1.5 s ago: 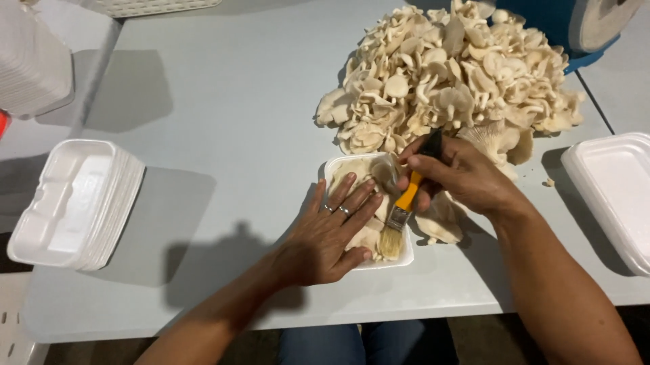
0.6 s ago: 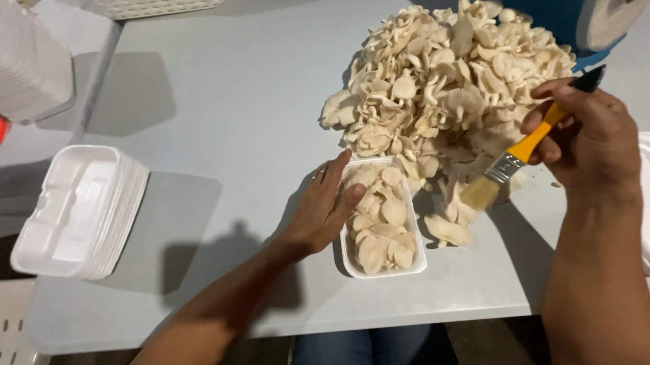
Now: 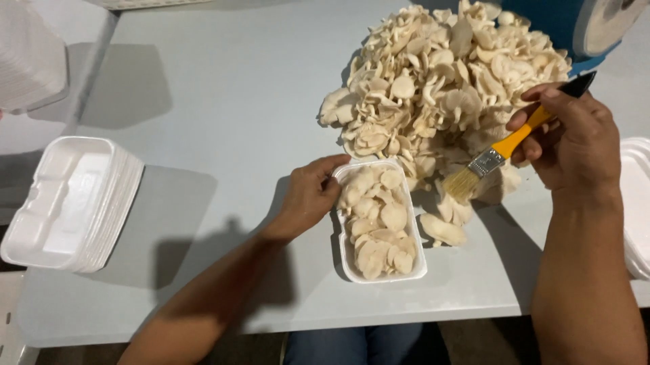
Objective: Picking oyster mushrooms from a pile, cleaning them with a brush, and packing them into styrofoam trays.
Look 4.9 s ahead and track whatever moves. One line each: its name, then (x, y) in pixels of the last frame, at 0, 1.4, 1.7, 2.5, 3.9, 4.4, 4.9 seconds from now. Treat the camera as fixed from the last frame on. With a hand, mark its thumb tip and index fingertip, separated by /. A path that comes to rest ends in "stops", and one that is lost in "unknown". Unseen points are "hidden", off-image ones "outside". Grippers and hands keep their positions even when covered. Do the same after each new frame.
yellow-handled brush: (513, 140) (498, 143) (503, 139) (503, 139) (474, 156) (462, 163) (463, 161)
left hand: (330, 186)/(348, 162) (382, 181)/(376, 196) (409, 205)/(393, 215) (403, 161)/(397, 169) (378, 216)/(391, 194) (386, 198)/(397, 178) (386, 204)/(397, 177)
right hand: (544, 93)/(525, 100) (526, 96)/(515, 104) (535, 94)/(520, 100) (536, 93)/(522, 99) (495, 107)/(483, 116) (481, 114)/(466, 120) (483, 113)/(467, 119)

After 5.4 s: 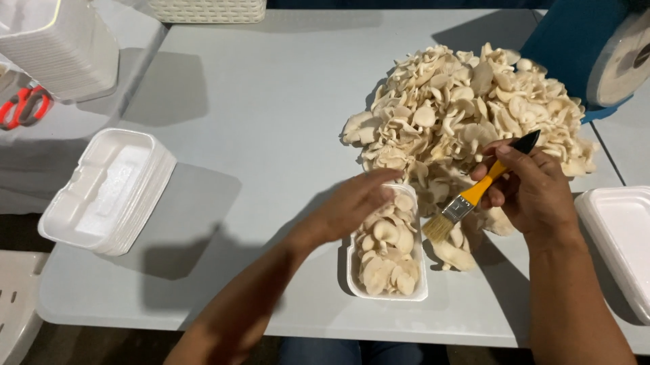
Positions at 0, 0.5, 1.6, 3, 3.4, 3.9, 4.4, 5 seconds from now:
yellow-handled brush: (477, 190) (486, 185) (504, 178) (488, 184) (486, 185) (496, 180) stops
left hand: (391, 191)/(402, 174) (377, 178)/(385, 173) (389, 177)/(394, 176) (375, 196)/(382, 192) (376, 191)/(378, 180) (385, 163)/(389, 164) (406, 151)/(392, 165) (399, 199)/(401, 198)
right hand: (498, 147)/(483, 152) (514, 142)/(500, 146) (534, 138)/(523, 142) (512, 143)/(500, 149) (509, 144)/(498, 149) (521, 139)/(512, 146) stops

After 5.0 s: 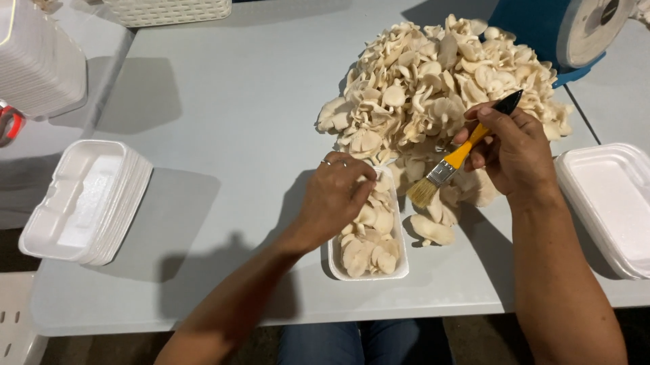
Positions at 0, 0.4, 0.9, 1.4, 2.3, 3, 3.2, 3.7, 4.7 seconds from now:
yellow-handled brush: (461, 153) (464, 153) (457, 157) (485, 143) (503, 137) (496, 141) (455, 143) (420, 154) (479, 134)
oval oyster mushroom: (432, 230) (432, 230) (432, 230) (432, 230) hidden (369, 179) stops
left hand: (370, 181)/(372, 180) (358, 197)/(369, 194) (368, 200)/(374, 202) (394, 214)/(395, 215) (422, 225)/(446, 215) (351, 181)/(367, 164) (352, 160)/(367, 157) (364, 182)/(366, 162) (368, 181)/(386, 173)
right hand: (480, 109)/(472, 116) (484, 109)/(475, 117) (473, 112)/(464, 121) (513, 100)/(502, 106) (539, 94)/(524, 100) (530, 97)/(517, 105) (489, 106)/(475, 113) (447, 121)/(436, 124) (515, 99)/(503, 105)

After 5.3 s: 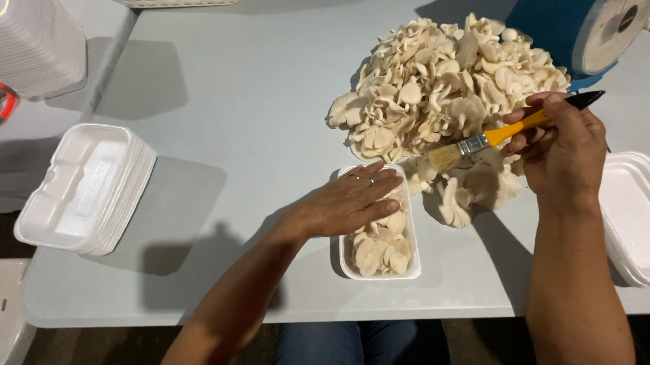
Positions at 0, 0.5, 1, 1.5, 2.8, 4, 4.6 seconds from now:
yellow-handled brush: (504, 133) (506, 133) (479, 137) (441, 152) (441, 151) (438, 150) (451, 141)
left hand: (396, 206)/(402, 178) (403, 208)/(407, 172) (367, 149)/(387, 144) (389, 166)/(399, 149) (375, 178)/(376, 148) (356, 153)/(366, 137) (354, 146)/(368, 140)
right hand: (545, 99)/(530, 106) (547, 98)/(530, 105) (514, 105)/(502, 112) (468, 120)/(456, 126) (474, 119)/(462, 123) (474, 120)/(457, 123) (484, 115)/(471, 117)

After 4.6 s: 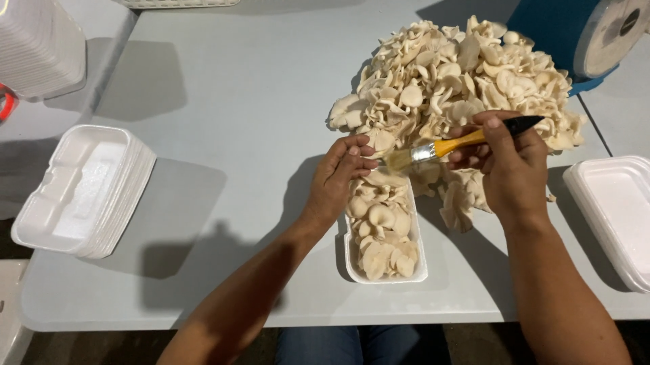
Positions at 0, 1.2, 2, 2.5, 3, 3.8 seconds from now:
yellow-handled brush: (452, 145) (497, 137) (505, 135) (507, 134) (500, 120) (560, 215)
left hand: (354, 149)/(369, 143) (363, 151)/(365, 142) (386, 101)/(393, 98) (379, 98)/(382, 97) (385, 130)/(388, 123) (397, 243)/(401, 233)
right hand: (486, 119)/(472, 121) (535, 102)/(525, 106) (549, 99)/(537, 104) (552, 98)/(539, 99) (564, 99)/(543, 95) (640, 209)/(608, 198)

